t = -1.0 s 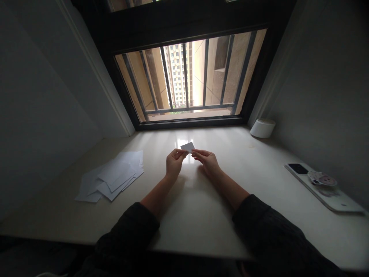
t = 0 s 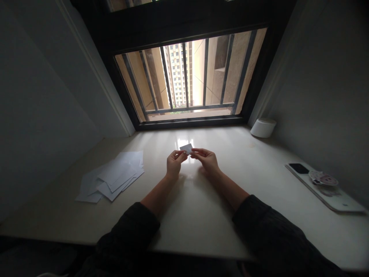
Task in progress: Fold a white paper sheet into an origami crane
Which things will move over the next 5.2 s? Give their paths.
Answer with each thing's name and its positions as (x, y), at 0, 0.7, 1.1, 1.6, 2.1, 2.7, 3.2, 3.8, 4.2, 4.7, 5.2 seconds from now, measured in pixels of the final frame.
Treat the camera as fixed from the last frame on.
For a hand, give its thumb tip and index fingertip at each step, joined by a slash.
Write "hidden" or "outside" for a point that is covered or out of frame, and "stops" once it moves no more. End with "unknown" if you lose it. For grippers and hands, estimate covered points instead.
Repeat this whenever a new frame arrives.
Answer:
folded white origami paper: (186, 148) (188, 149) (188, 149) (187, 149) (191, 151) (188, 150) (187, 153) (187, 157) (189, 150) stops
left hand: (186, 152)/(184, 154) (187, 152)/(184, 154) (187, 152)/(184, 155) (186, 152)/(179, 148) (190, 156)/(189, 156) (187, 153)/(187, 156) (186, 154)/(185, 157) (186, 152)/(187, 155) (186, 151)/(184, 145) (188, 153)/(188, 150) (188, 154)/(186, 149)
right hand: (192, 153)/(192, 150) (193, 153)/(194, 149) (193, 153)/(193, 149) (192, 153)/(193, 150) (191, 155)/(194, 146) (193, 153)/(191, 147) (193, 152)/(191, 147) (188, 162)/(186, 155) (189, 157)/(189, 147) (193, 152)/(191, 150) (194, 151)/(193, 151)

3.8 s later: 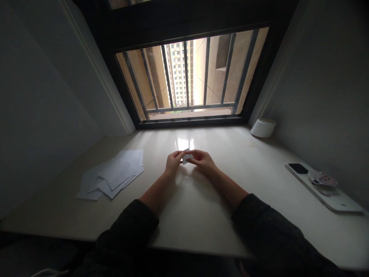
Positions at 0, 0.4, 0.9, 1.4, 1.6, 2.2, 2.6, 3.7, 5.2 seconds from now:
folded white origami paper: (187, 156) (189, 149) stops
left hand: (186, 151)/(187, 154) (186, 150)/(184, 144) (188, 152)/(188, 149) stops
right hand: (187, 161)/(186, 154) (189, 156)/(189, 146) (193, 151)/(191, 149) (194, 150)/(193, 150) (193, 151)/(192, 149) (193, 150)/(193, 150) (194, 151)/(194, 150) (193, 152)/(193, 149) (192, 151)/(190, 154)

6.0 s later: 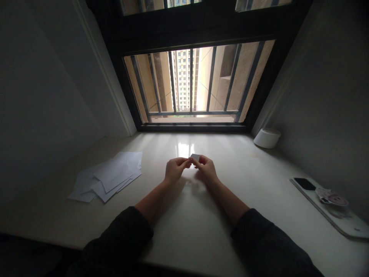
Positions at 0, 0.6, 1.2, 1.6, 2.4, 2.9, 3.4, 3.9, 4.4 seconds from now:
left hand: (191, 161)/(191, 161) (192, 163)/(193, 165) (193, 166)/(193, 169) (192, 164)/(193, 170) (195, 166)/(194, 169) (191, 161)/(190, 168) (188, 158)/(189, 164) (185, 155)/(186, 160) (184, 155)/(185, 158)
right hand: (192, 159)/(192, 158) (193, 158)/(193, 157) (192, 159)/(193, 157) (191, 162)/(190, 161) (192, 159)/(195, 154) (194, 157)/(197, 149) (192, 157)/(191, 156) stops

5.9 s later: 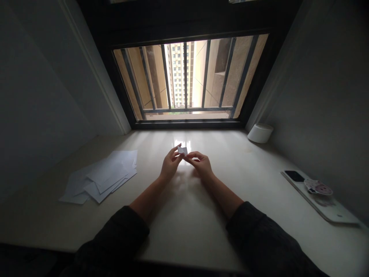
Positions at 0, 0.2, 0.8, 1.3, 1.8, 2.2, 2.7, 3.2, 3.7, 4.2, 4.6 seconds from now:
folded white origami paper: (183, 152) (183, 151) (185, 157) (185, 159) (183, 160) (179, 159) stops
left hand: (184, 154)/(181, 145) (186, 156)/(182, 146) (187, 158)/(186, 152) (189, 163)/(189, 157) (186, 164)/(187, 158) (182, 162)/(183, 157) (181, 162)/(181, 156) (181, 159)/(182, 156) (182, 160)/(182, 151) (180, 157)/(180, 147) (182, 158)/(180, 146)

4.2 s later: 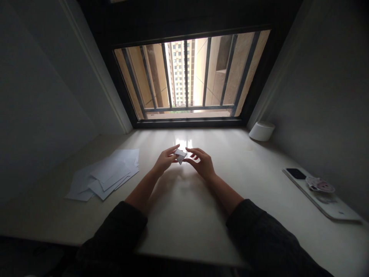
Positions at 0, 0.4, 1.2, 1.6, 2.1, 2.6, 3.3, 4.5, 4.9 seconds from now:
left hand: (181, 155)/(180, 145) (182, 156)/(181, 144) (185, 157)/(186, 148) (187, 161)/(188, 149) (187, 159)/(187, 150) (188, 161)/(189, 152) (185, 155)/(187, 153) stops

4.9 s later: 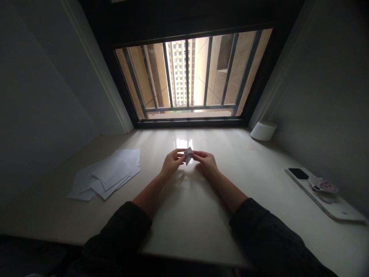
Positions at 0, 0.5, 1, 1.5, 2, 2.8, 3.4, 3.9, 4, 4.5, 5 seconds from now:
left hand: (188, 156)/(187, 150) (187, 154)/(185, 150) (188, 155)/(186, 151) (186, 153)/(187, 156) (185, 153)/(186, 155) (181, 150)/(183, 153) (189, 155)/(188, 152) (185, 151)/(187, 153) (185, 151)/(187, 153) (184, 151)/(187, 151) (170, 143)/(176, 144)
right hand: (191, 154)/(191, 152) (192, 153)/(191, 150) (190, 154)/(191, 150) (188, 155)/(187, 151) (188, 154)/(188, 162) (185, 158)/(184, 164) stops

